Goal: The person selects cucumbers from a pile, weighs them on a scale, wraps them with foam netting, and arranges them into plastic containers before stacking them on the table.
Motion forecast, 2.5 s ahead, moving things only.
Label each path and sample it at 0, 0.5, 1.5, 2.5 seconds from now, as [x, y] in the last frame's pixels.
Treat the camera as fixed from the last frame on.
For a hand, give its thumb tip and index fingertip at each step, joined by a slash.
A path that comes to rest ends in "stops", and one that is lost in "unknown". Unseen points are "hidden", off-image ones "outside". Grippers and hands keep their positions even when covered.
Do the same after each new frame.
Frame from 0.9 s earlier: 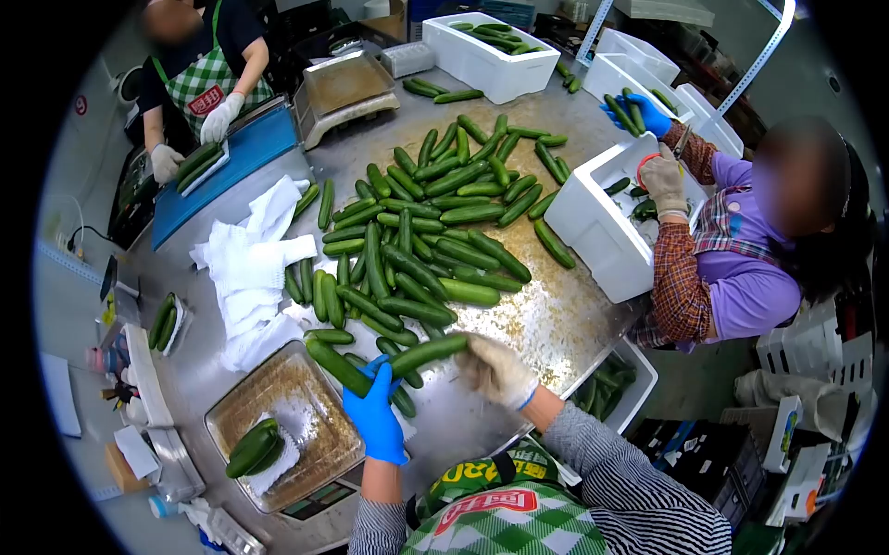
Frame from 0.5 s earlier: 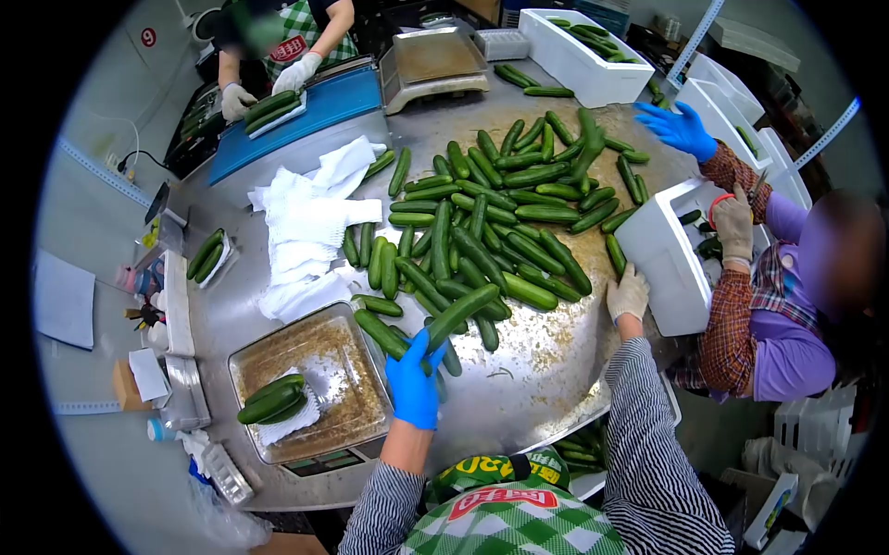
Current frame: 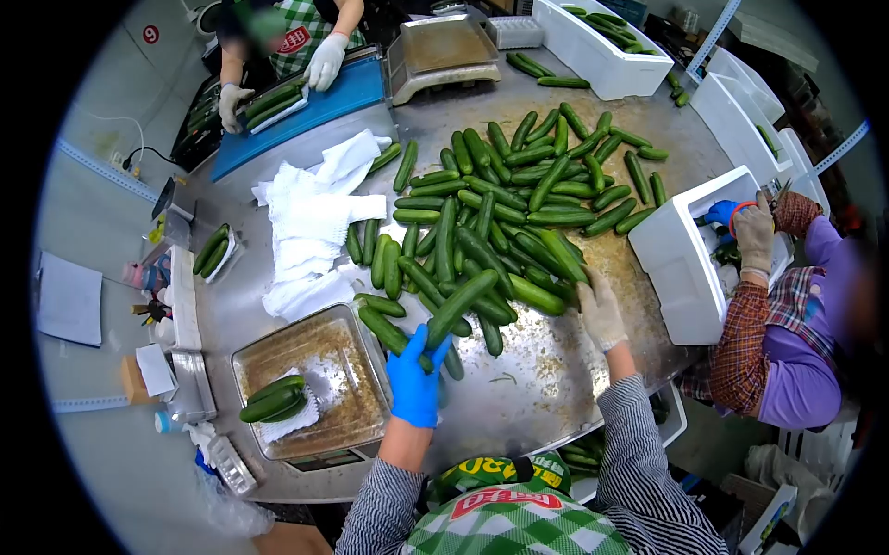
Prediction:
slightly curved green cucumber: [389, 333] [386, 331] [398, 325] [260, 467]
long dark green cucumber: [458, 305] [450, 299] [478, 305] [277, 434]
lighter green cucumber: [564, 257] [478, 247] [439, 268] hidden
left hand: [422, 329]/[418, 329] [420, 325]/[412, 315] [442, 342]/[437, 342] [267, 465]/[251, 459]
right hand: [582, 284]/[586, 265] [490, 285]/[491, 256] [505, 301]/[491, 253] [317, 443]/[306, 415]

